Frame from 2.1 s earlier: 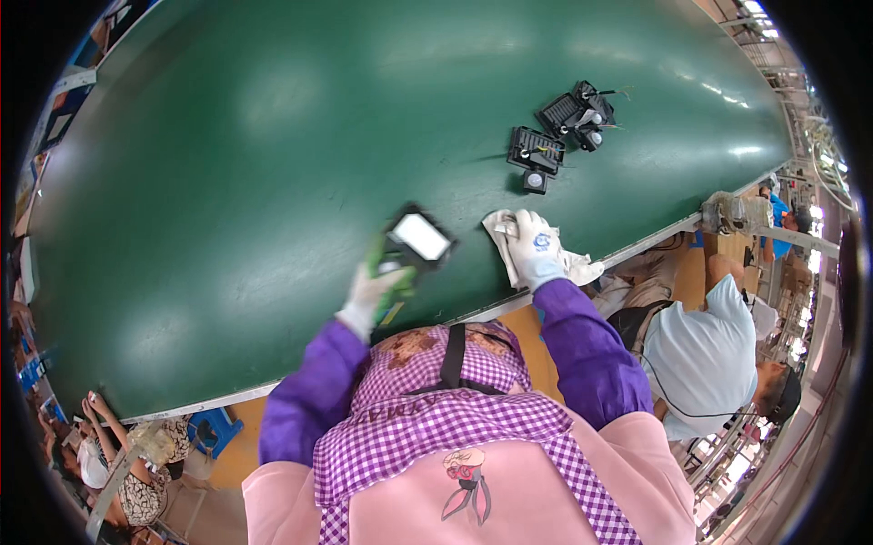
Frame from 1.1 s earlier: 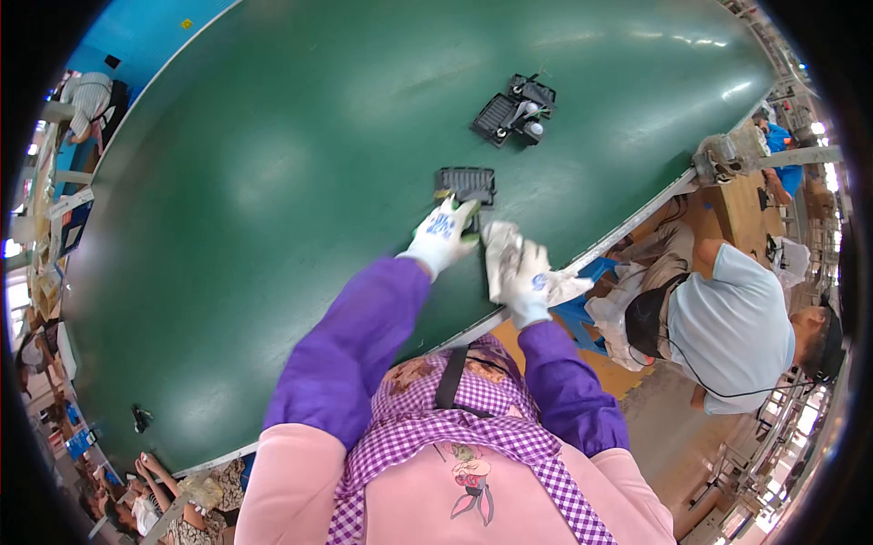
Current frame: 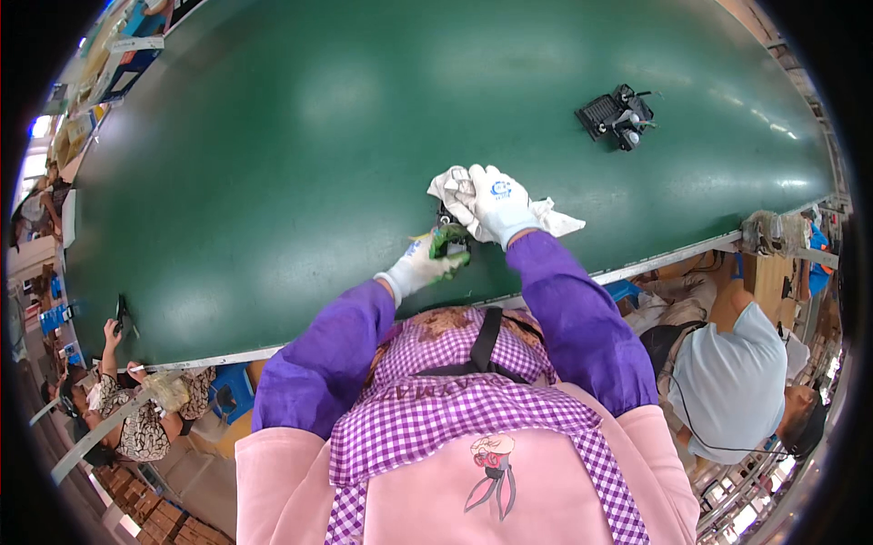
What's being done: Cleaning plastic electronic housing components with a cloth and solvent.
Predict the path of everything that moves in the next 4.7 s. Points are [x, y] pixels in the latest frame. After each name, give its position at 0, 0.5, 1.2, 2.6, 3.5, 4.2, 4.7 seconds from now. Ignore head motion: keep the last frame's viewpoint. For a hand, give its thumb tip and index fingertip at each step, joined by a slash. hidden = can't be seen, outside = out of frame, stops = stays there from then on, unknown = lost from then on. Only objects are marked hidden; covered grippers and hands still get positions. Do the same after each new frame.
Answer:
black sensor floodlight: [452, 222] [452, 222] [466, 229] [444, 235] [425, 232] [442, 203] [424, 225]
white cleaning cloth: [484, 204] [485, 206] [556, 207] [510, 255] [493, 242] [485, 235] [496, 229]
left hand: [459, 264]/[464, 236] [468, 276]/[466, 249] [455, 218]/[451, 204] [454, 265]/[425, 212] [454, 266]/[442, 211] [454, 265]/[449, 228] [460, 262]/[452, 217]
right hand: [466, 196]/[477, 182] [471, 219]/[475, 184] [553, 191]/[564, 178] [473, 225]/[480, 218] [456, 227]/[464, 216] [433, 233]/[436, 219] [455, 229]/[460, 213]

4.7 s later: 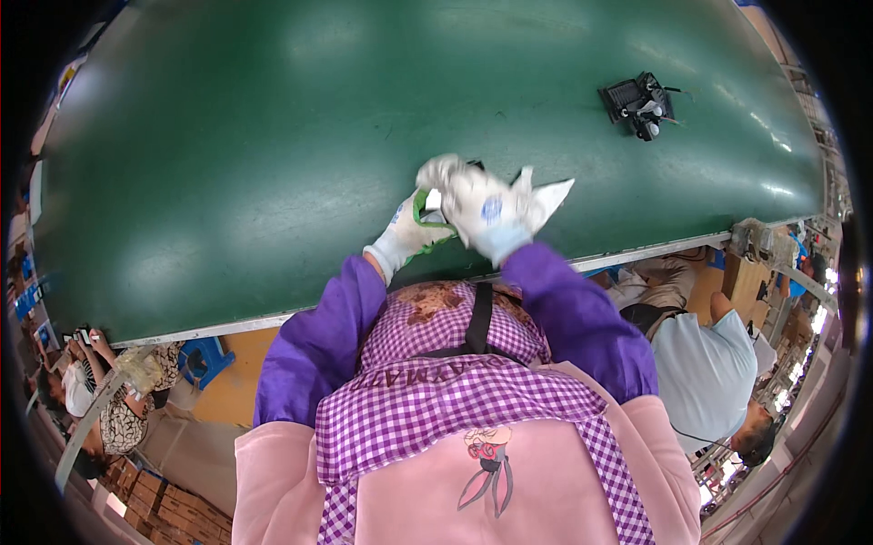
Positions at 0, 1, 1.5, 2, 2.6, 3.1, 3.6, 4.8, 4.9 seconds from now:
black sensor floodlight: [436, 203] [465, 204] [458, 193] [431, 196] [78, 304] stops
black sensor floodlight: [625, 102] [625, 102] [625, 102] [625, 102] [625, 102] [608, 105] [491, 162] [439, 169] [448, 176]
white cleaning cloth: [498, 200] [500, 167] [504, 238] [496, 163] [555, 233] [548, 241] [525, 172] [549, 212] [551, 209]
left hand: [456, 232]/[448, 181] [452, 232]/[440, 180] [448, 232]/[435, 174] [411, 228]/[397, 188] [475, 152]/[475, 113] [601, 166]/[612, 141] [491, 225]/[488, 200] [418, 191]/[391, 175] [429, 203]/[406, 176]
right hand: [452, 195]/[459, 179] [464, 141]/[469, 133] [460, 222]/[468, 209] [462, 130]/[469, 123] [557, 215]/[559, 218] [552, 219]/[548, 224] [532, 158]/[534, 155] [560, 185]/[564, 181] [560, 183]/[565, 178]

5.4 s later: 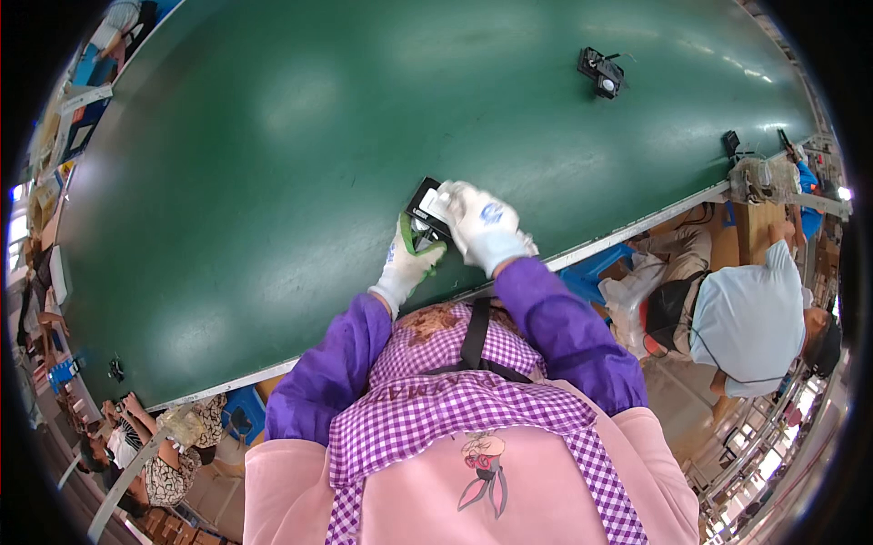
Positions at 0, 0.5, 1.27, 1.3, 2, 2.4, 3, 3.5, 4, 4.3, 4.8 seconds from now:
black sensor floodlight: [430, 213] [440, 218] [435, 194] [439, 186] [440, 207] [446, 211] [455, 219] [453, 215] [446, 210] stops
white cleaning cloth: [473, 222] [453, 192] [432, 216] [434, 209] [479, 218] [486, 248] [467, 171] [493, 161] [478, 153] stops
left hand: [444, 254]/[418, 215] [446, 258]/[417, 202] [451, 260]/[431, 210] [452, 258]/[430, 207] [453, 254]/[428, 204] [449, 251]/[422, 198] [458, 254]/[432, 205] [466, 255]/[422, 208] [493, 243]/[440, 203] stops
right hand: [456, 207]/[461, 201] [450, 182]/[453, 180] [409, 217]/[410, 214] [412, 204]/[414, 200] [441, 227]/[447, 212] [454, 230]/[458, 217] [425, 169]/[435, 164] [477, 154]/[494, 139] [457, 202]/[465, 183] [456, 197]/[465, 188] [454, 198]/[460, 188]

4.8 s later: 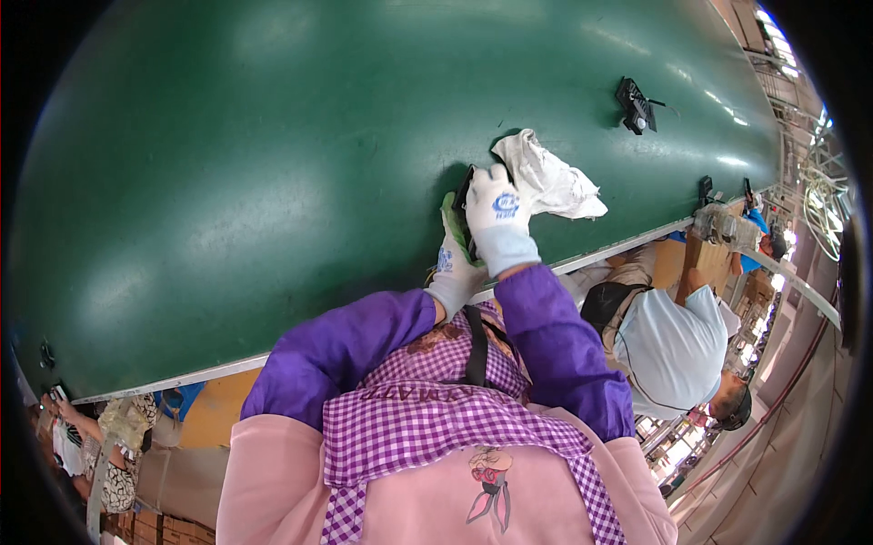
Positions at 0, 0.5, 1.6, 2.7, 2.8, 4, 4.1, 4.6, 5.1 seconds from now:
black sensor floodlight: [465, 204] [464, 202] [480, 206] [474, 210] [469, 212] [460, 219] [458, 216] [460, 212] [436, 221]
white cleaning cloth: [551, 178] [551, 178] [551, 178] [551, 178] [551, 178] [551, 178] [551, 178] [540, 179] [491, 222]
small metal scraper blade: hidden hidden [492, 185] [470, 186] [463, 197] [466, 188] [450, 185] hidden hidden
left hand: [507, 251]/[458, 197] [508, 250]/[455, 194] [491, 250]/[446, 194] [484, 253]/[444, 190] [479, 253]/[444, 188] [430, 246]/[447, 195] [429, 246]/[444, 194] [450, 253]/[434, 185] [455, 252]/[433, 190]
right hand: [470, 190]/[475, 179] [475, 193]/[479, 180] [498, 184]/[499, 195] [476, 184]/[481, 190] [471, 193]/[477, 197] [467, 185]/[475, 188] [456, 189]/[465, 188] [511, 136]/[525, 120] [448, 195]/[450, 181]

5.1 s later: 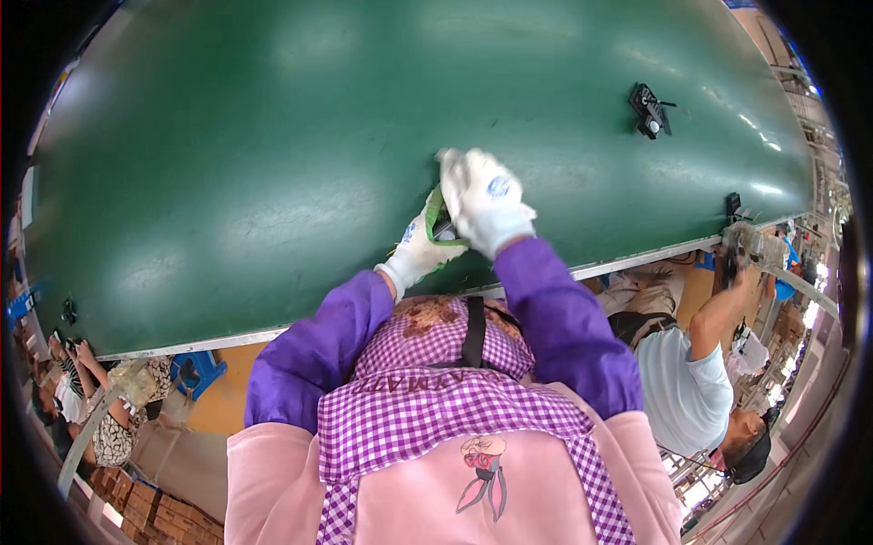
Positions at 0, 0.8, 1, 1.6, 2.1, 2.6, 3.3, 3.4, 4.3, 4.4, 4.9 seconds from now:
black sensor floodlight: [447, 218] [466, 227] [473, 202] [482, 194] [481, 192] [462, 232] [488, 230] [468, 219] [61, 290] stops
black sensor floodlight: [649, 110] [649, 110] [649, 110] [649, 110] [649, 110] [649, 110] [649, 110] [649, 110] [649, 110] [649, 110] [617, 109]
white cleaning cloth: [477, 199] [496, 191] [512, 256] [522, 244] [515, 245] [508, 194] [514, 195] [522, 187] [527, 229] [532, 233] [597, 227]
left hand: [463, 248]/[447, 189] [466, 247]/[447, 190] [467, 246]/[448, 188] [457, 253]/[446, 204] [445, 249]/[442, 183] [445, 251]/[441, 204] [452, 253]/[450, 195] [424, 250]/[418, 195] [581, 163]/[600, 136] [619, 173]/[641, 145] [598, 139]/[603, 119]
right hand: [457, 191]/[460, 178] [466, 164]/[473, 155] [482, 224]/[491, 216] [453, 220]/[454, 205] [457, 210]/[458, 195] [442, 192]/[442, 173] [484, 144]/[489, 138] [490, 140]/[496, 135] [525, 232]/[541, 217] [526, 239]/[540, 222] [591, 253]/[604, 242]

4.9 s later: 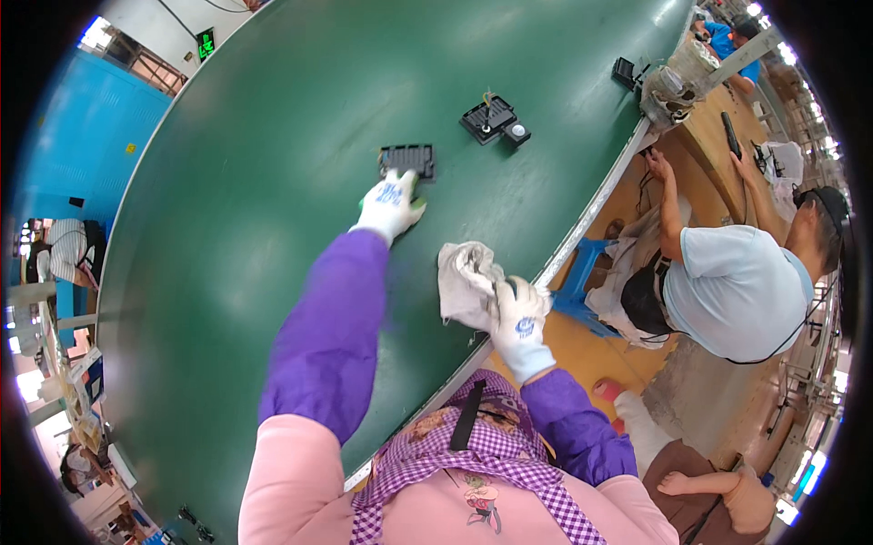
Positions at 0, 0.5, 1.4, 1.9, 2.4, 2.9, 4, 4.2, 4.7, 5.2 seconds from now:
black sensor floodlight: [406, 165] [353, 323] [359, 340] [329, 369] [329, 370] [329, 368] [353, 357] [356, 357] [362, 352] [361, 368]
white cleaning cloth: [476, 283] [482, 289] [489, 271] [449, 294] [461, 280] [470, 265] [447, 281] [426, 358] [419, 315] [397, 328]
left hand: [422, 204]/[411, 182] [384, 362]/[371, 341] [385, 381]/[380, 352] [304, 385]/[310, 376] [309, 389]/[316, 380] [306, 390]/[313, 381] [368, 386]/[348, 356] [376, 384]/[350, 356] [384, 379]/[358, 352] [386, 382]/[352, 348]
right hand: [493, 307]/[496, 287] [359, 310]/[367, 301] [495, 248]/[513, 241] [465, 282]/[466, 264] [431, 316]/[431, 301] [449, 261]/[455, 228] [413, 283]/[419, 268] [382, 360]/[385, 342] [381, 329]/[388, 313] [353, 343]/[354, 329]

